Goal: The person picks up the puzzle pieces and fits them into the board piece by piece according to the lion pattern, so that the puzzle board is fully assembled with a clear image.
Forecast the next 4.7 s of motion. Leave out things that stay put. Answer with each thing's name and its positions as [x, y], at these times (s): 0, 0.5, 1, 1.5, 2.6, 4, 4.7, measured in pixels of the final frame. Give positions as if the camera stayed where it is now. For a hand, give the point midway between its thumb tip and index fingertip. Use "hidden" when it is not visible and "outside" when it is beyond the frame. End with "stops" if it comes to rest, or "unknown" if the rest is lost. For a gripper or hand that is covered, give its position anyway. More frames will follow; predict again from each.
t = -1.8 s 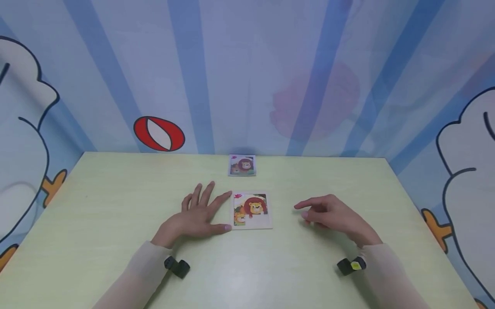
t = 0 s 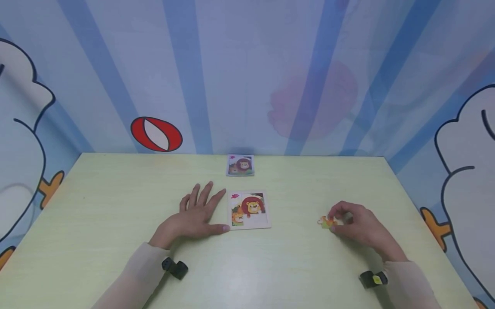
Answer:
yellow-orange and green puzzle piece: [327, 222] [318, 217] [307, 213] [295, 210] [266, 216] [250, 219] [249, 219]
right hand: [322, 218] [315, 211] [304, 207] [294, 205] [267, 209] [249, 211] [249, 211]

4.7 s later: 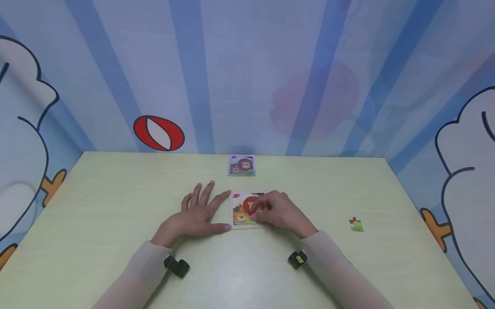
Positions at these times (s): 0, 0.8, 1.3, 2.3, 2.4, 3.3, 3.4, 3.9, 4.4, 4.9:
right hand: [251, 211] [253, 210] [254, 208] [275, 193] [279, 194] [313, 200] [317, 201] [333, 204] [343, 212] [346, 215]

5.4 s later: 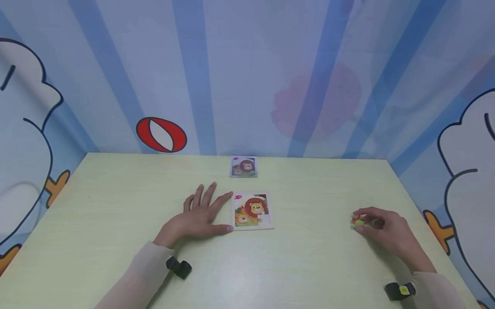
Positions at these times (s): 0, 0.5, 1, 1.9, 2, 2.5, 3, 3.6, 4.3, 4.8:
green puzzle piece with red tab: [358, 222] [352, 221] [337, 215] [302, 212] [298, 213] [283, 215] [274, 218] [265, 219] stops
right hand: [346, 215] [342, 211] [329, 205] [298, 206] [295, 205] [280, 207] [271, 209] [262, 210] stops

